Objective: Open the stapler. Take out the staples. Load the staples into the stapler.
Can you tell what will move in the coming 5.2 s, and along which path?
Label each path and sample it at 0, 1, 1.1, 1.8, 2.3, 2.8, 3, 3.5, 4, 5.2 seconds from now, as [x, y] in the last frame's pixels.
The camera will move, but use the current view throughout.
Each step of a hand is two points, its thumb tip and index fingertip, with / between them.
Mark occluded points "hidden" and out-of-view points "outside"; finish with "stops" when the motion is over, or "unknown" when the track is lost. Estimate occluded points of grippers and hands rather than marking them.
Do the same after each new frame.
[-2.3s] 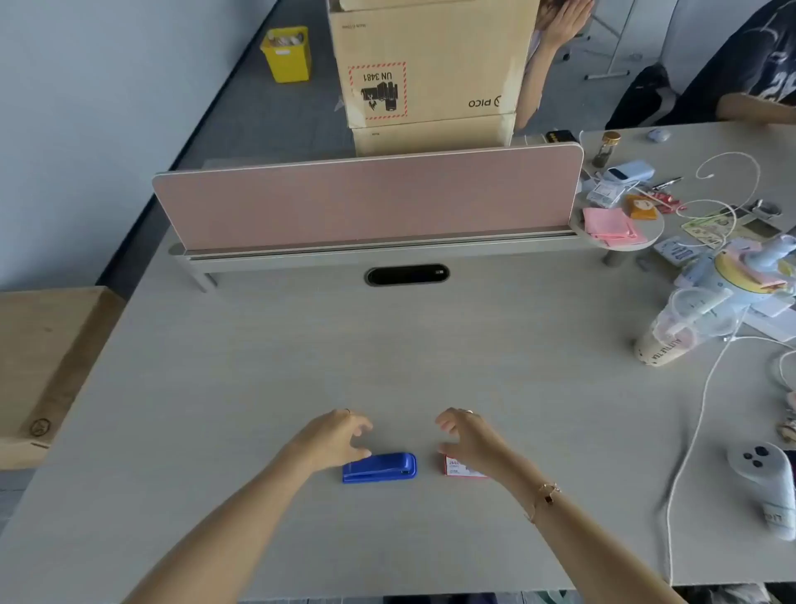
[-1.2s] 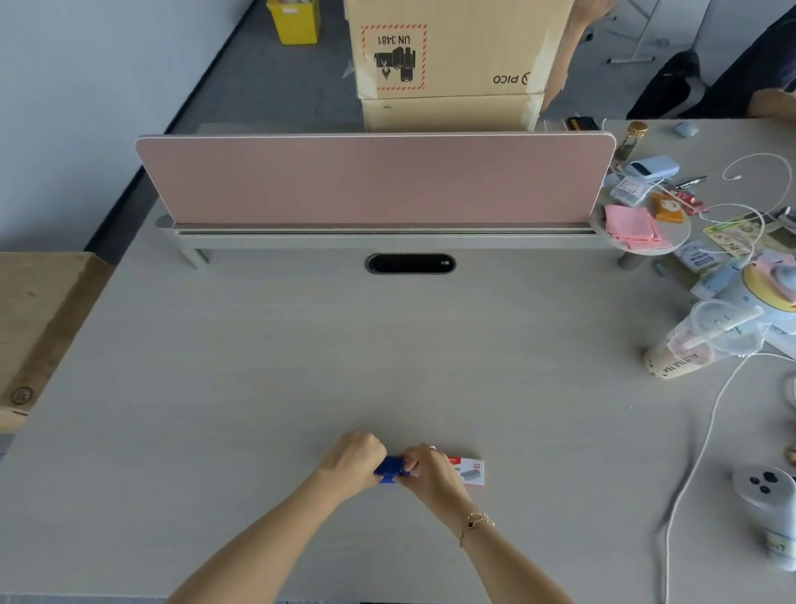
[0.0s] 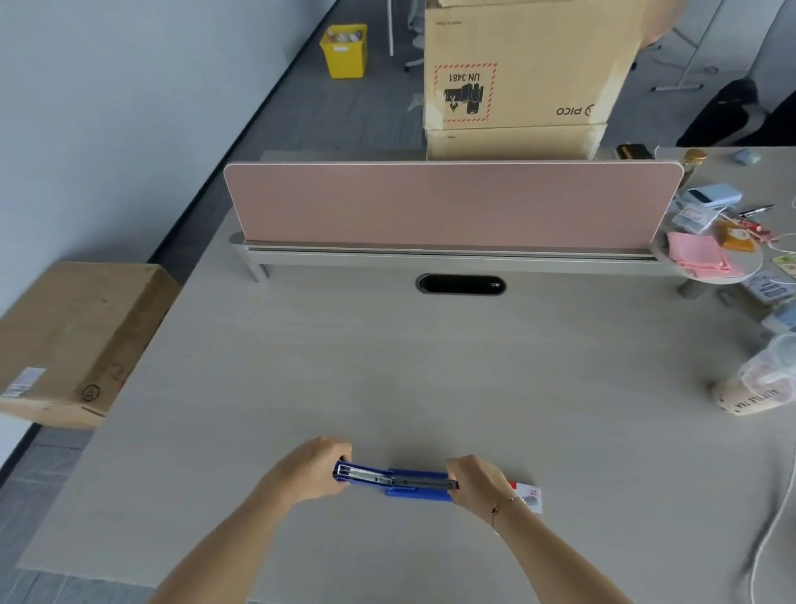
left hand: [343, 476]/[342, 471] [349, 487]/[352, 464] [368, 490]/[367, 452] [481, 499]/[483, 465] [498, 501]/[487, 479] [487, 499]/[475, 481] [484, 499]/[475, 478] [492, 500]/[485, 473] [490, 494]/[493, 479] [491, 466]/[490, 470]
right hand: [458, 479]/[457, 484] [454, 480]/[457, 479] [463, 481]/[461, 473] [539, 505]/[528, 482] [533, 497]/[529, 483] [542, 500]/[531, 485] [546, 501]/[533, 485] [547, 500]/[535, 484] [547, 500]/[537, 484] [521, 490]/[518, 470]

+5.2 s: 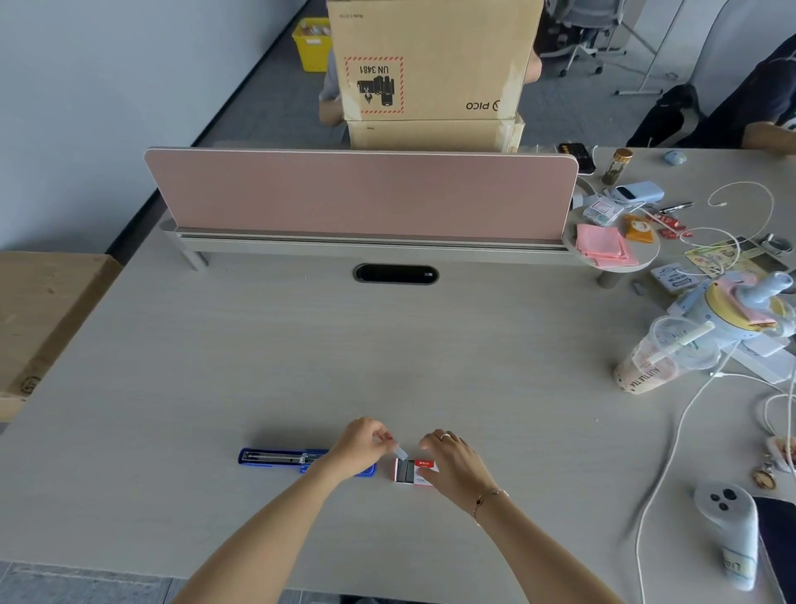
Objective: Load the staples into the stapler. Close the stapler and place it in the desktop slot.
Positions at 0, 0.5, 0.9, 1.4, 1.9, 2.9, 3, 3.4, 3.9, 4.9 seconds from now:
blue stapler: [307, 461] [307, 461] [307, 461] [307, 461] [307, 461] [321, 461] [319, 462] [315, 461] [316, 459] [347, 460]
strip of silver staples: [399, 451] [380, 438] [358, 442] [351, 456] [351, 459] hidden hidden hidden hidden hidden
left hand: [395, 441]/[392, 445] [377, 431]/[369, 434] [350, 446]/[354, 435] [339, 453]/[344, 451] [340, 454]/[344, 454] [284, 468]/[293, 442] [265, 474]/[277, 447] [251, 467]/[257, 454] [262, 453]/[264, 446] [335, 459]/[340, 446]
right hand: [420, 463]/[422, 445] [386, 437]/[391, 433] [368, 442]/[370, 435] [362, 453]/[364, 448] [362, 456]/[363, 451] [367, 463]/[369, 453] [367, 464]/[367, 454] [359, 458]/[360, 443] [360, 461]/[364, 451] [373, 472]/[367, 462]

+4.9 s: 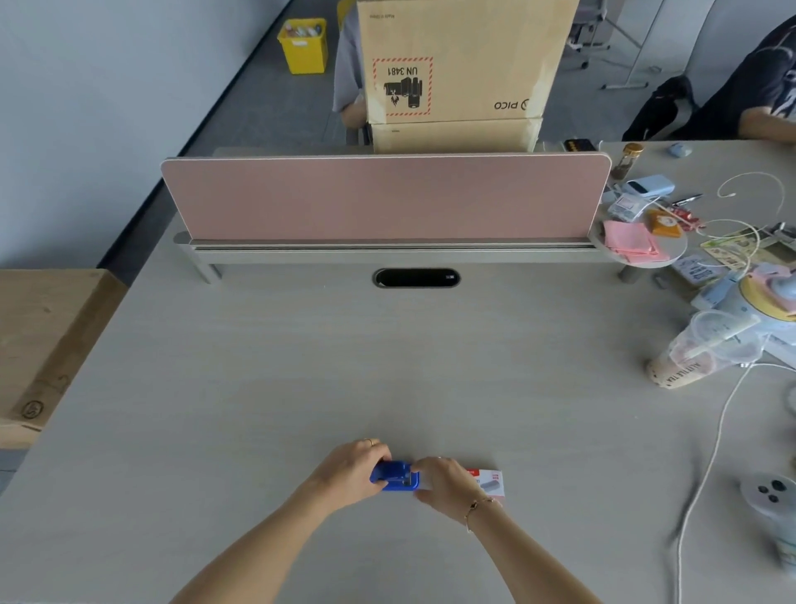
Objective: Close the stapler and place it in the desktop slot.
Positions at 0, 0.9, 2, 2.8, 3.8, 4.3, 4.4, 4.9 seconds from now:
blue stapler: [392, 475] [383, 476] [382, 476] [381, 477] [395, 416] [415, 333] [415, 322] [420, 292]
left hand: [381, 474]/[384, 460] [358, 477]/[367, 461] [358, 475]/[364, 460] [347, 477]/[355, 467] [366, 418]/[364, 420] [388, 336]/[390, 338] [390, 325]/[392, 325] [399, 293]/[401, 290]
right hand: [420, 485]/[412, 475] [407, 474]/[409, 458] [407, 470]/[412, 454] [409, 479]/[408, 464] [425, 416]/[421, 404] [443, 333]/[439, 326] [442, 323]/[439, 315] [442, 293]/[444, 286]

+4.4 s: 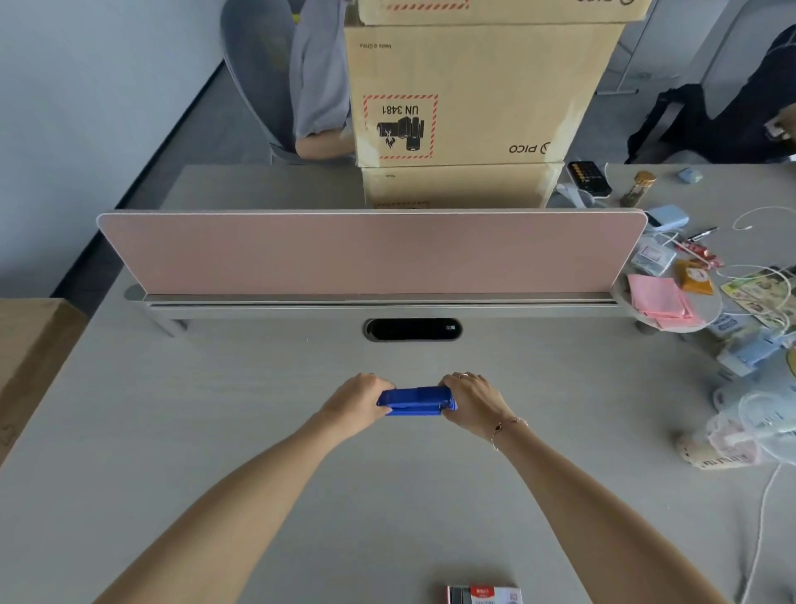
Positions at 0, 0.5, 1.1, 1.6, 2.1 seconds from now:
blue stapler: [415, 400] [420, 353] [426, 349] stops
left hand: [386, 405]/[388, 406] [395, 356]/[397, 351] [402, 351]/[405, 338] [401, 352]/[405, 339] [397, 349]/[399, 333]
right hand: [447, 401]/[443, 389] [445, 355]/[446, 345] [449, 350]/[451, 342] [450, 351]/[451, 341] [455, 350]/[455, 334]

